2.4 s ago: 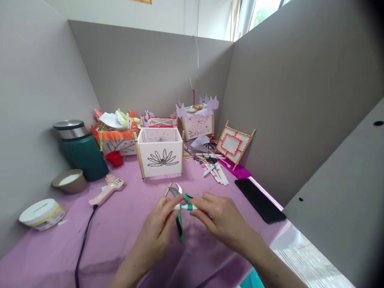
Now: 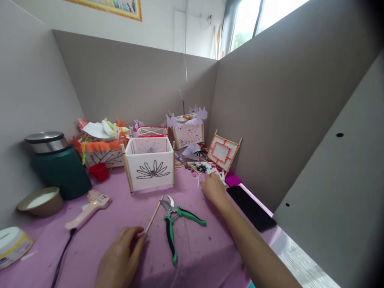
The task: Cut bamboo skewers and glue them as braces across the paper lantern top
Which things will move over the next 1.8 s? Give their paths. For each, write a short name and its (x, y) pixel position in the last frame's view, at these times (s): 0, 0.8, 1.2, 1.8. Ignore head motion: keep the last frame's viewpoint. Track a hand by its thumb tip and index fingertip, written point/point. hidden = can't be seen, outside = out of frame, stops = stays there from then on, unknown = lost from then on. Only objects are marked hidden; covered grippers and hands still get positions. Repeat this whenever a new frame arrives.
green-handled pruning shears: (172, 213) (184, 206) (181, 207) (178, 208)
bamboo skewer: (148, 229) (140, 234) (149, 226) (148, 222)
left hand: (143, 235)/(143, 232) (132, 238)/(137, 237) (151, 230)/(153, 235) (154, 224)/(150, 223)
right hand: (202, 183)/(205, 181) (192, 209)/(187, 206) unknown

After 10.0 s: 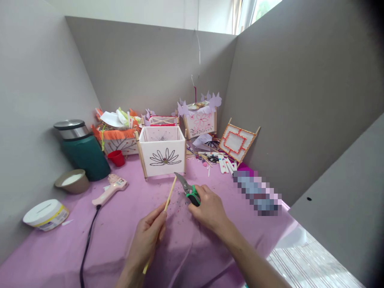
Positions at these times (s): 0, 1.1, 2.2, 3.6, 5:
green-handled pruning shears: (191, 194) (203, 195) (225, 178) (189, 203) (187, 203)
bamboo skewer: (163, 218) (144, 201) (142, 237) (164, 233) (158, 233)
left hand: (167, 211)/(169, 202) (153, 198)/(152, 196) (155, 226)/(158, 216) (171, 215)/(172, 201) (168, 213)/(170, 202)
right hand: (194, 203)/(194, 196) (207, 207)/(204, 199) (220, 185)/(212, 173) (193, 215)/(191, 197) (189, 215)/(190, 203)

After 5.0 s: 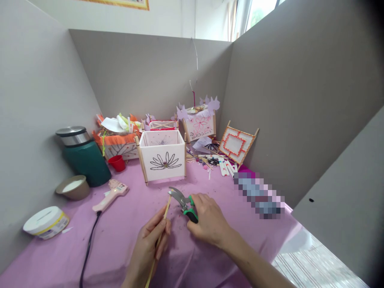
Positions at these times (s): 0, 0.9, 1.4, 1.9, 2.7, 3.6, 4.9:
green-handled pruning shears: (188, 207) (188, 207) (187, 208) (190, 207) (204, 195) (206, 198) (206, 198)
bamboo skewer: (160, 238) (157, 239) (156, 239) (157, 236) (157, 230) (177, 208) (169, 216)
left hand: (169, 218)/(171, 206) (167, 217)/(170, 207) (165, 218)/(167, 209) (165, 216)/(169, 207) (161, 215)/(165, 212) (148, 215)/(147, 210) (143, 213)/(147, 209)
right hand: (191, 220)/(191, 207) (190, 219)/(191, 209) (188, 217)/(189, 209) (191, 217)/(194, 208) (198, 198)/(201, 190) (186, 214)/(190, 227) (178, 219)/(175, 222)

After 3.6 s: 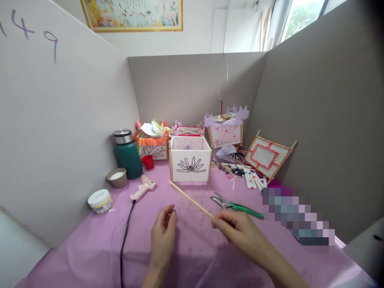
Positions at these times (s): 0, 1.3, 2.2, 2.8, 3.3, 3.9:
bamboo skewer: (203, 209) (194, 215) (195, 219) (198, 219) (200, 205) (195, 115)
left hand: (176, 211)/(174, 206) (173, 207)/(174, 205) (163, 199)/(164, 197) (165, 196)/(165, 202) (170, 180)/(172, 186) (164, 120)/(164, 122)
right hand: (212, 216)/(215, 230) (203, 220)/(199, 223) (207, 224)/(205, 234) (209, 226)/(209, 230) (209, 211)/(209, 216) (193, 118)/(198, 124)

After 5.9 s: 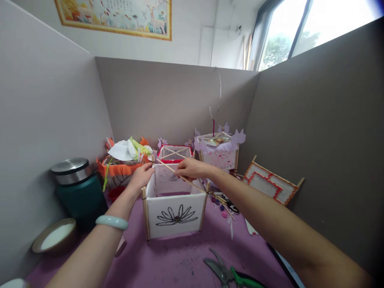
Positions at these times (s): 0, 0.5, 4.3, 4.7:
bamboo skewer: (179, 174) (179, 177) (181, 182) (181, 182)
bamboo skewer: hidden hidden (220, 262) (193, 244)
left hand: (157, 165)/(157, 165) (159, 165)/(159, 165) outside/(208, 285) outside/(189, 281)
right hand: (176, 175)/(182, 179) (176, 178)/(180, 182) (219, 221)/(216, 227) (211, 239)/(209, 238)

